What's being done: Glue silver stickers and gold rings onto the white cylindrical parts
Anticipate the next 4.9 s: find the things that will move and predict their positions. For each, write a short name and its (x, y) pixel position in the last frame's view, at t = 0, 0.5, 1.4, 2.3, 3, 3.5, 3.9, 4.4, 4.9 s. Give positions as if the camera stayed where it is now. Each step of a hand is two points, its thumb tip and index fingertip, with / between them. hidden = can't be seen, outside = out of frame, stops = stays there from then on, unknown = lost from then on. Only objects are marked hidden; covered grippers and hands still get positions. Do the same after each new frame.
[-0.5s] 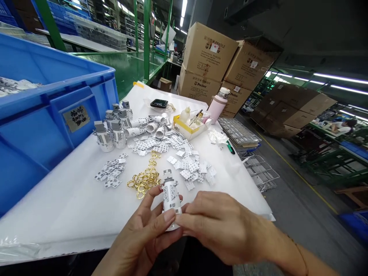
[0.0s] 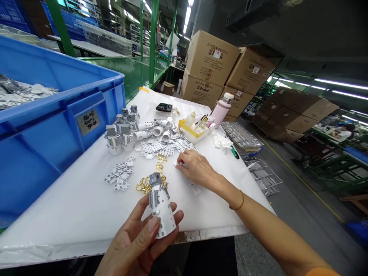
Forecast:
white and grey cylindrical part with gold ring: (170, 204) (160, 205) (169, 200) (171, 200) (171, 200) (168, 198) (173, 196) (174, 200) (177, 200)
silver patterned sticker: (177, 163) (177, 159) (185, 192) (177, 204) (177, 207) (174, 207) (180, 208) (184, 213) (185, 216)
right hand: (177, 165)/(178, 165) (179, 163)/(176, 162) (193, 197)/(190, 191) (192, 208)/(182, 204) (198, 224)/(180, 215) (193, 217)/(177, 210) (198, 220)/(181, 216) (182, 222)/(179, 185) (184, 227)/(175, 194)

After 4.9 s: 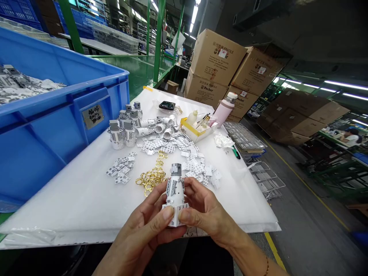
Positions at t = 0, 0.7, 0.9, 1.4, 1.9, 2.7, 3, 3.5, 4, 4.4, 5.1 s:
white and grey cylindrical part with gold ring: (175, 195) (181, 186) (185, 187) (191, 187) (189, 189) (176, 188) (178, 189) stops
white glue squeeze bottle: (240, 177) (240, 177) (240, 177) (240, 177) (240, 177) (247, 171) (247, 183) (237, 189) (236, 189) (236, 189) (242, 195)
left hand: (175, 200)/(166, 180) (171, 200)/(169, 200) (171, 200)/(171, 201) (176, 204)/(180, 205) (177, 203)/(176, 204) (167, 205)/(170, 201) (173, 205)/(173, 198) (177, 201)/(176, 197) (175, 200)/(175, 197) (173, 203)/(174, 198) (173, 204)/(174, 198)
right hand: (180, 220)/(173, 188) (181, 203)/(184, 187) (183, 206)/(190, 193) (185, 202)/(191, 191) (187, 212)/(190, 191) (247, 171)/(242, 177) (250, 176)/(240, 182) (235, 179)/(225, 186) (233, 180)/(225, 189) (231, 180)/(224, 189) (241, 190)/(232, 192)

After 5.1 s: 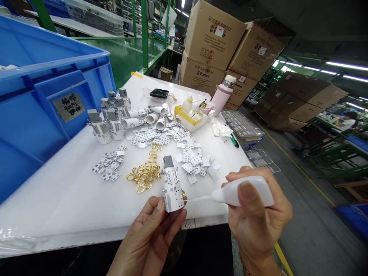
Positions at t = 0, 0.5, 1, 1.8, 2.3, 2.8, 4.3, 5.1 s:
white and grey cylindrical part with gold ring: (173, 185) (173, 185) (172, 185) (146, 187) (102, 192) (62, 195) (91, 185) (122, 175)
white glue squeeze bottle: (244, 192) (239, 192) (239, 193) (243, 172) (232, 174) stops
silver patterned sticker: hidden hidden hidden hidden hidden (125, 214) (116, 174) (115, 191)
left hand: (167, 201)/(168, 193) (168, 200)/(167, 191) (166, 202)/(166, 193) (136, 216)/(140, 198) (91, 229)/(103, 196) (57, 225)/(60, 193) (75, 206)/(87, 194) (117, 195)/(119, 196)
right hand: (241, 184)/(231, 187) (234, 182)/(224, 187) (235, 183)/(224, 186) (248, 170)/(259, 165) unknown

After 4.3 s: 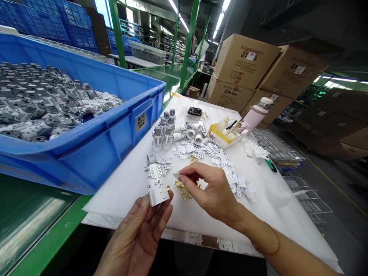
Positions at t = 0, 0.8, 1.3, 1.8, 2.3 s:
white and grey cylindrical part with gold ring: (156, 182) (182, 179) (181, 178) (189, 180) (193, 183)
silver patterned sticker: (178, 176) (187, 190) (184, 191) (191, 197) (198, 197)
left hand: (148, 196)/(152, 189) (179, 194)/(180, 195) (182, 192)/(181, 192) (187, 192)/(184, 194) (197, 200)/(189, 194)
right hand: (180, 176)/(178, 179) (197, 197)/(189, 193) (195, 198)/(187, 193) (196, 196)/(197, 181) (201, 207)/(199, 192)

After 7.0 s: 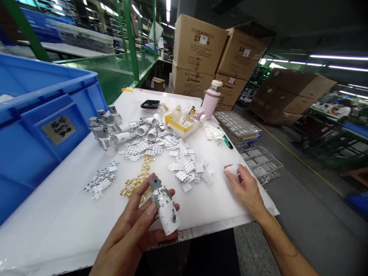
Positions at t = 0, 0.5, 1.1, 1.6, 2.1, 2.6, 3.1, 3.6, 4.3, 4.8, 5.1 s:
white and grey cylindrical part: (164, 205) (163, 207) (165, 207) (166, 207) (165, 207) (165, 208) (164, 207) (164, 208) (164, 208) (141, 214) (126, 215)
white glue squeeze bottle: (233, 171) (226, 181) (208, 193) (202, 192) (201, 193) (203, 194) (216, 205) (213, 203) (237, 172) (238, 169) (233, 170)
left hand: (151, 196)/(149, 178) (157, 196)/(150, 180) (160, 199)/(156, 176) (161, 199)/(157, 177) (160, 198)/(156, 178) (162, 198)/(158, 178) (161, 198)/(157, 178) (160, 199)/(155, 179) (158, 199)/(153, 182) (136, 208)/(131, 190) (120, 209)/(117, 192)
right hand: (227, 171)/(227, 171) (238, 170)/(230, 180) (219, 187)/(212, 186) (209, 186)/(204, 187) (206, 187)/(201, 189) (204, 188)/(201, 189) (219, 201)/(212, 197) (209, 198)/(206, 196) (248, 163)/(232, 168) (229, 170)/(236, 168) (211, 178)/(209, 179)

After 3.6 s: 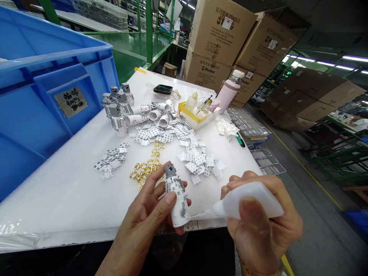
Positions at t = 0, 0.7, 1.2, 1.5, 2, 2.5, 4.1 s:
white and grey cylindrical part: (176, 196) (175, 197) (152, 199) (136, 198) (131, 209) (158, 199) (167, 215)
white glue squeeze bottle: (248, 202) (264, 171) (250, 168) stops
gold ring: hidden hidden hidden hidden (160, 176) (172, 182) (187, 196)
left hand: (175, 188)/(166, 166) (172, 187)/(163, 168) (149, 193)/(141, 174) (132, 192)/(127, 174) (127, 203)/(129, 179) (153, 190)/(144, 173) (167, 205)/(157, 178)
right hand: (241, 196)/(233, 192) (281, 163)/(256, 166) (242, 167)/(248, 167) (228, 174)/(226, 174) (166, 175)/(160, 181) (173, 178)/(170, 179) (190, 191)/(183, 191)

